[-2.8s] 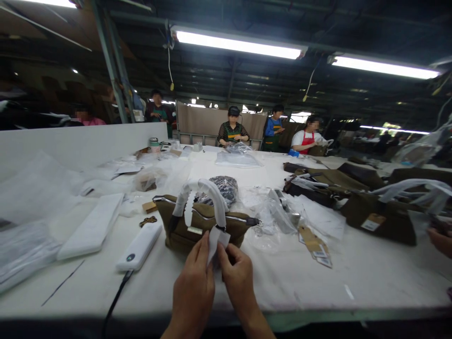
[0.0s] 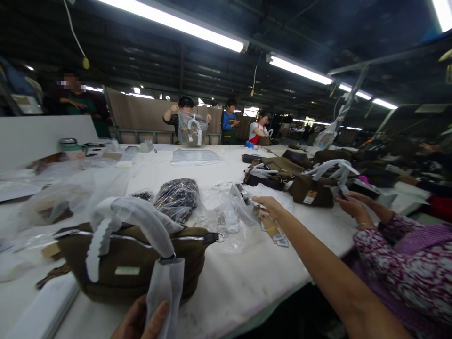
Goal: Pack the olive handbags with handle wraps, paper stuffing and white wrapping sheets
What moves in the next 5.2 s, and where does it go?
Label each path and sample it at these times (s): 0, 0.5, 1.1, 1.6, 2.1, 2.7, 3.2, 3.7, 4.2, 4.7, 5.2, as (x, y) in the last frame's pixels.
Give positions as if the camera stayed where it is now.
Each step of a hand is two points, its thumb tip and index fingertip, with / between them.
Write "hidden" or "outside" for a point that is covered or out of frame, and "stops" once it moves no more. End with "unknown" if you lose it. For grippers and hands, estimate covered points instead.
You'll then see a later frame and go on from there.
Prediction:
white wrapping sheet: hidden hidden (164, 311) outside outside outside outside outside stops
right hand: (253, 198)/(254, 199) (261, 212)/(260, 215) (254, 247)/(255, 247) (159, 299)/(170, 307) (171, 288)/(181, 276) (190, 295)/(192, 286) (164, 303)/(169, 288) (162, 289)/(170, 273) (174, 296)/(173, 274) (181, 287)/(182, 272) (187, 286)/(188, 287)

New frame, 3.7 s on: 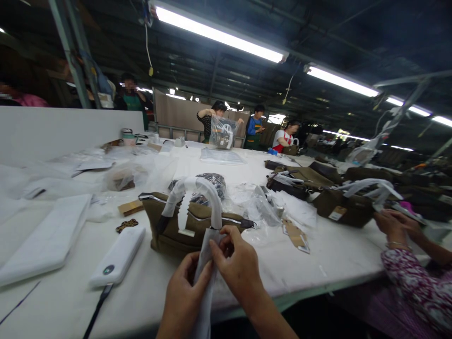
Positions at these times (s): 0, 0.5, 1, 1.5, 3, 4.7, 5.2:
left hand: (214, 261)/(211, 258) (215, 262)/(210, 259) (217, 262)/(212, 261) (216, 259)/(214, 258) (224, 257)/(216, 258) unknown
right hand: (214, 243)/(219, 235) (224, 250)/(223, 236) (226, 248)/(227, 237) (233, 245)/(232, 248) (215, 320)/(214, 303) (284, 206)/(283, 209) (283, 213)/(281, 215)

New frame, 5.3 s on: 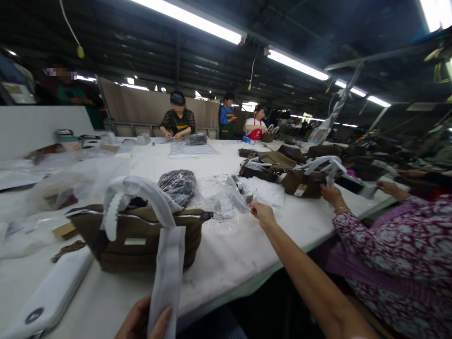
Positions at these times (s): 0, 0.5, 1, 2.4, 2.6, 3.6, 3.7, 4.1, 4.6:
white wrapping sheet: hidden (166, 293) (166, 300) (179, 285) (184, 274) (186, 257) stops
right hand: (253, 200)/(251, 202) (242, 227)/(241, 230) (158, 318)/(167, 328) (170, 292)/(169, 281) (190, 271)/(188, 257) (264, 206)/(265, 206) (258, 204)/(261, 204) (262, 198)/(264, 199) (269, 202)/(268, 207)

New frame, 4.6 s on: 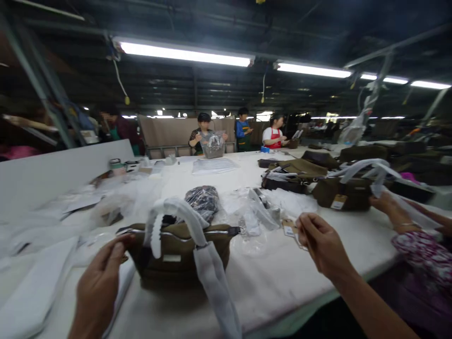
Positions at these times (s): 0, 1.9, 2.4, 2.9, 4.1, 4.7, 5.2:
brown barcode hang tag: (291, 231) hidden hidden hidden (189, 319) (185, 323) (183, 316)

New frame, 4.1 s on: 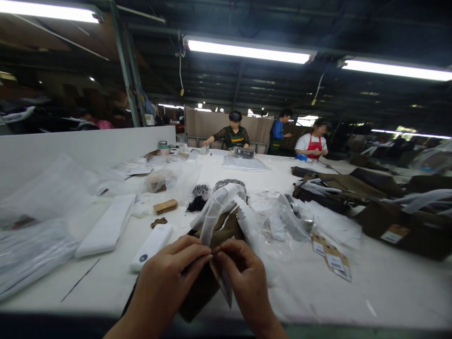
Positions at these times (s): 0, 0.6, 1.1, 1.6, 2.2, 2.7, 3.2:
olive handbag with wrapped handles: (212, 250) (212, 249) (212, 248) (196, 256) (210, 260) (213, 258) (212, 256)
white wrapping sheet: (249, 231) (249, 231) (249, 231) (250, 242) (249, 221) (238, 221) (253, 247)
brown barcode hang tag: (222, 280) (218, 281) (217, 275) (206, 281) (206, 281) hidden hidden
left hand: (207, 253)/(211, 256) (206, 254)/(208, 265) (209, 256)/(213, 253) (171, 252)/(170, 247) (193, 225)/(200, 205) (231, 257)/(228, 234) (214, 250)/(220, 248)
right hand: (219, 255)/(218, 251) (221, 258)/(215, 261) (233, 251)/(228, 244) (247, 240)/(257, 214) (239, 255)/(233, 231) (229, 258)/(226, 233) (215, 204)/(212, 191)

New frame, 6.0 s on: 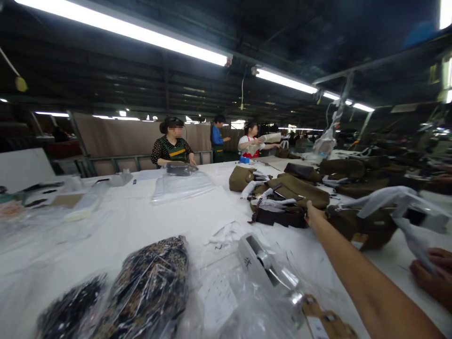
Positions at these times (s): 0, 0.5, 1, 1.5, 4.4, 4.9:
olive handbag with leopard charm: hidden (288, 190) (332, 188) hidden hidden hidden

